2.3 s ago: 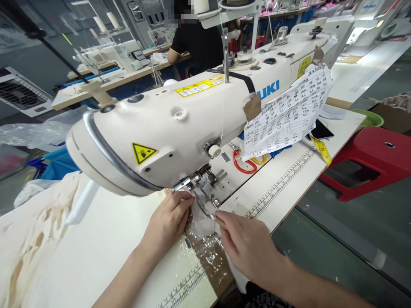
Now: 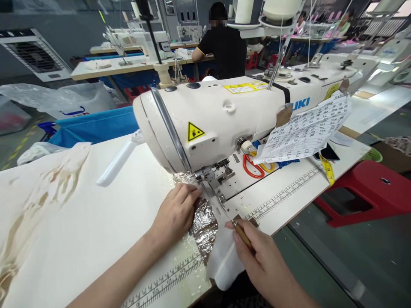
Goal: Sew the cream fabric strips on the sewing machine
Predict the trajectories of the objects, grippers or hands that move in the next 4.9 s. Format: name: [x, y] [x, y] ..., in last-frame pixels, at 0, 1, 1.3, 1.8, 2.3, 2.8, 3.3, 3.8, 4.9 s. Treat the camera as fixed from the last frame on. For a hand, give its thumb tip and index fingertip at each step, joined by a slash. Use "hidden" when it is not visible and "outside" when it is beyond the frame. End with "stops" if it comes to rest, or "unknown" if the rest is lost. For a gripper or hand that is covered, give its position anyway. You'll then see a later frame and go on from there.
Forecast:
wooden-handled awl: [237, 227] [221, 214] [203, 236] [220, 215] [211, 201] [210, 202] [208, 198] [208, 197] [233, 246]
cream fabric strip: [222, 244] [211, 233] [199, 234] [200, 220] [196, 215] [195, 215] [198, 214] [197, 214] [217, 242]
left hand: [191, 198]/[206, 190] [194, 201]/[202, 189] [196, 196]/[203, 188] [192, 186]/[195, 189] [191, 187]/[193, 187] [192, 187]/[193, 188] [193, 188]/[195, 185] [190, 187]/[191, 189] [198, 209]/[207, 190]
right hand: [237, 233]/[227, 235] [224, 220]/[215, 216] [211, 241]/[194, 232] [221, 224]/[214, 214] [216, 210]/[210, 202] [214, 210]/[209, 201] [213, 210]/[209, 199] [213, 208]/[208, 197] [247, 250]/[230, 239]

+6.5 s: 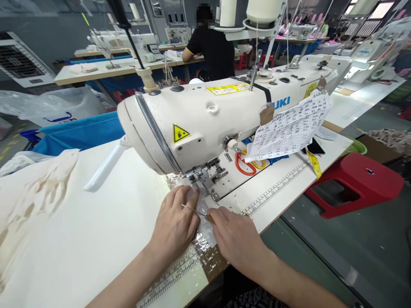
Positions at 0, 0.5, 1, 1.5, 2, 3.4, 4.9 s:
wooden-handled awl: [207, 216] [214, 221] [232, 229] [244, 224] [243, 220] [208, 201] [193, 235]
cream fabric strip: [204, 216] [199, 217] [185, 190] [179, 188] [176, 187] [166, 173] [153, 169]
left hand: [195, 207]/[198, 191] [193, 206]/[197, 192] [203, 212]/[203, 194] [201, 216]/[204, 195] [202, 216]/[205, 196] [192, 200]/[196, 185] outside
right hand: [218, 223]/[210, 218] [219, 228]/[207, 219] [237, 234]/[224, 230] [243, 229]/[238, 236] [244, 226]/[235, 212] [212, 215]/[201, 202] [193, 240]/[191, 228]

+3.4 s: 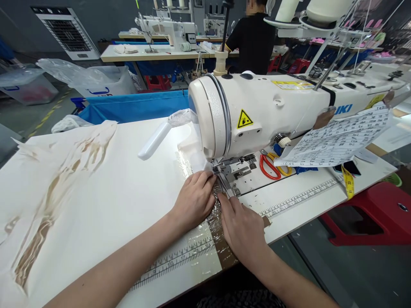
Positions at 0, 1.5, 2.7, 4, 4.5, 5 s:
wooden-handled awl: [226, 194] [211, 222] hidden hidden hidden hidden
cream fabric strip: [195, 158] [189, 151] [189, 151] [189, 151] hidden hidden
cream fabric strip: hidden outside [237, 243] [250, 230] [256, 233] [253, 238]
left hand: [212, 190]/[217, 177] outside/[13, 297] [220, 218]/[215, 191] [221, 199]/[220, 182] stops
right hand: [227, 208]/[219, 194] [212, 226]/[208, 216] unknown

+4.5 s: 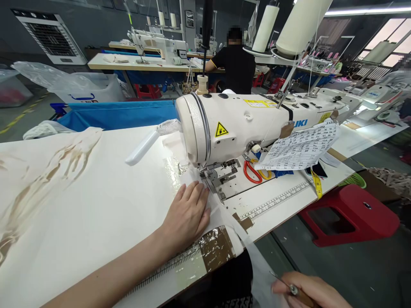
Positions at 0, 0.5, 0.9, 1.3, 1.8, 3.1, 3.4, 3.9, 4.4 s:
wooden-handled awl: hidden hidden [256, 257] [246, 262] [247, 260] [223, 259] [221, 220] [216, 199] [216, 199]
cream fabric strip: [241, 235] [238, 240] [231, 245] [222, 246] [220, 240] [208, 236] [215, 225] [201, 202] [201, 201]
left hand: [210, 207]/[209, 189] [210, 205]/[209, 189] [202, 198]/[206, 186] [202, 202]/[205, 187] [202, 198]/[204, 183] [197, 186]/[200, 188] [199, 184]/[199, 186] stops

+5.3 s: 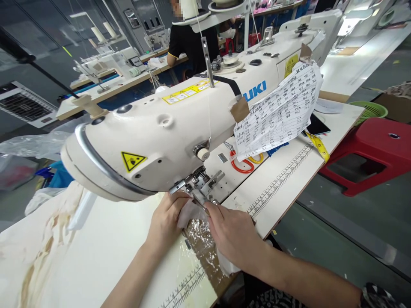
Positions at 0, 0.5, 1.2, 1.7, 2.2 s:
wooden-handled awl: [207, 208] [258, 267] [257, 254] [247, 243] [230, 229]
cream fabric strip: [196, 216] [238, 250] [241, 267] [234, 268] [222, 261]
left hand: [188, 205]/[191, 202] [192, 211]/[200, 199] [187, 214]/[198, 197] [186, 209]/[197, 197] [185, 211]/[196, 198]
right hand: [214, 219]/[206, 205] [268, 274]/[249, 269] [247, 269]/[241, 269] [242, 253]/[234, 250] [228, 239]/[220, 235]

